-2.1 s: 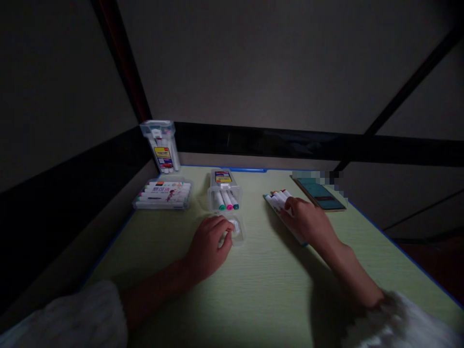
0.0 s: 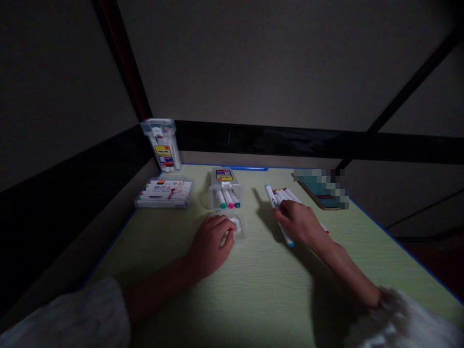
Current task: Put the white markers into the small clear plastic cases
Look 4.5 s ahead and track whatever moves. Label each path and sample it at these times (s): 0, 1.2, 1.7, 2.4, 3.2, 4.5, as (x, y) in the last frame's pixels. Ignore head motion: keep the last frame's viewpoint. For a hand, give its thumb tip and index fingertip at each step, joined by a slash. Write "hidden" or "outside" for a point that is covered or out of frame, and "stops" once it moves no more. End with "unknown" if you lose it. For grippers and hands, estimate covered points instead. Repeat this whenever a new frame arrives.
white marker with light blue ends: (279, 215) (271, 214) (270, 203) (245, 223) (243, 223) (253, 213)
left hand: (229, 231)/(235, 237) (230, 231)/(236, 236) (230, 230)/(236, 235) (227, 225)/(224, 206) (217, 209)/(217, 218) (227, 221)/(232, 218)
right hand: (274, 209)/(280, 219) (266, 207)/(274, 218) (270, 204)/(273, 212) (252, 233)/(255, 233) (253, 227)/(257, 211) (272, 197)/(275, 207)

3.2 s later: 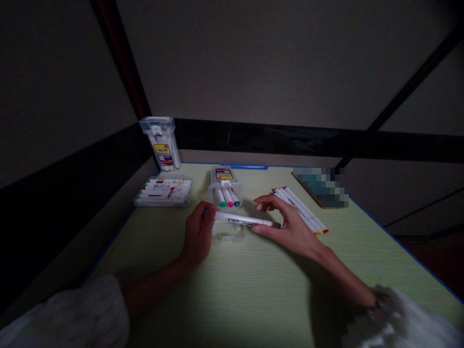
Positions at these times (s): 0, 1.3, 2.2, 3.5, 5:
white marker with light blue ends: (241, 220) (252, 211) (258, 213) (252, 223) (233, 229)
left hand: (216, 207)/(216, 216) (226, 219)/(231, 216) (235, 230)/(242, 220) (241, 246)/(246, 229) (240, 247)/(247, 251)
right hand: (252, 226)/(256, 209) (272, 196)/(274, 205) (273, 191)/(266, 207) (269, 196)/(259, 205) (239, 237)/(231, 245)

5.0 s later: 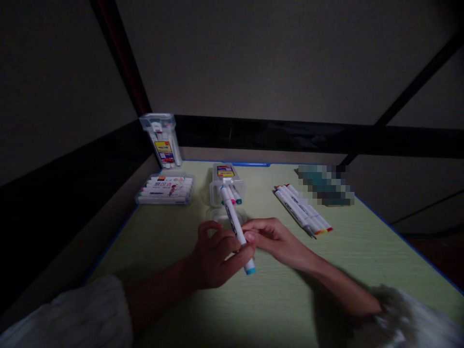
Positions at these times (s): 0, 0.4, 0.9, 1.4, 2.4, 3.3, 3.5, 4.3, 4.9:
white marker with light blue ends: (237, 228) (235, 225) (232, 221) (228, 217) (223, 208) (220, 203) (220, 203) (219, 202) (219, 198)
left hand: (245, 247)/(252, 251) (242, 240)/(247, 243) (236, 236)/(245, 232) (237, 234)/(241, 226) (227, 217)/(231, 207) (223, 214)/(227, 201) (222, 214)/(226, 201) (216, 215)/(220, 211) (218, 218)/(222, 205)

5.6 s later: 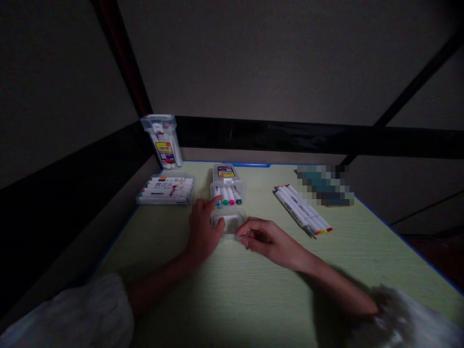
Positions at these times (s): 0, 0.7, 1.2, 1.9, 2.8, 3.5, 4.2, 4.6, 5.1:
white marker with dark blue cap: (294, 212) (294, 212) (294, 212) (294, 212) (294, 212) (282, 202) (281, 202) (269, 205) (264, 210)
bunch of white markers with red and yellow ends: (304, 208) (304, 208) (304, 208) (304, 208) (304, 208) (288, 194) (287, 194) (272, 195) (269, 196)
left hand: (218, 219)/(222, 197) (218, 220)/(220, 201) (217, 219)/(219, 200) (230, 238)/(244, 241) (232, 238)/(244, 244) (233, 238)/(243, 245) (234, 239)/(242, 246) stops
right hand: (240, 242)/(237, 242) (239, 241)/(237, 241) (239, 243)/(237, 243) (239, 241)/(239, 243) (277, 207)/(273, 197) (289, 210)/(286, 197) (285, 211)/(283, 197) (275, 214)/(269, 199) (270, 218)/(267, 208)

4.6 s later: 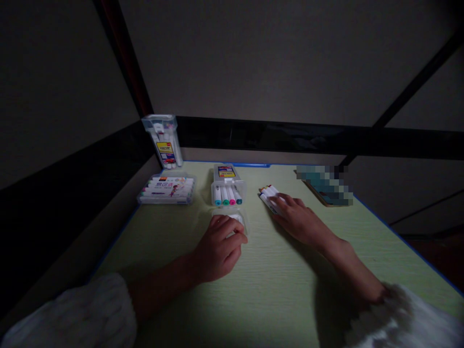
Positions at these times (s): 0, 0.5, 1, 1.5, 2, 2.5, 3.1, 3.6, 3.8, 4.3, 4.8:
white marker with dark blue cap: (270, 205) (266, 210) (265, 211) stops
right hand: (276, 214)/(270, 198) (271, 217)/(268, 208) (270, 219)/(268, 209) (270, 218)/(269, 214) stops

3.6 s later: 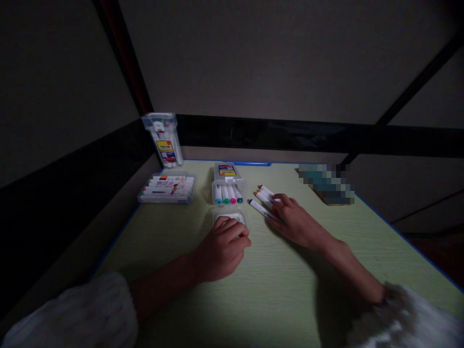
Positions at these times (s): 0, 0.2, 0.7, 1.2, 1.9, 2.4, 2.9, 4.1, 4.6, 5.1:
white marker with dark blue cap: (265, 211) (265, 211) (265, 211) (264, 212) (266, 205) (267, 199) (278, 192) (265, 211) (259, 224) (261, 233)
left hand: (243, 242)/(248, 250) (242, 242)/(247, 250) (243, 242)/(247, 250) (242, 242)/(247, 250) (239, 237)/(247, 244) (237, 233)/(246, 236) (236, 232)/(247, 233) (233, 228)/(237, 215) (248, 238)/(256, 225) (252, 249)/(261, 240)
right hand: (270, 218)/(270, 214) (270, 219)/(270, 214) (269, 218)/(268, 212) (269, 219)/(269, 215) (271, 212)/(271, 209) (273, 206)/(273, 205) (278, 197)/(283, 198) (272, 210)/(264, 212) (266, 218)/(259, 222) (261, 221)/(255, 223)

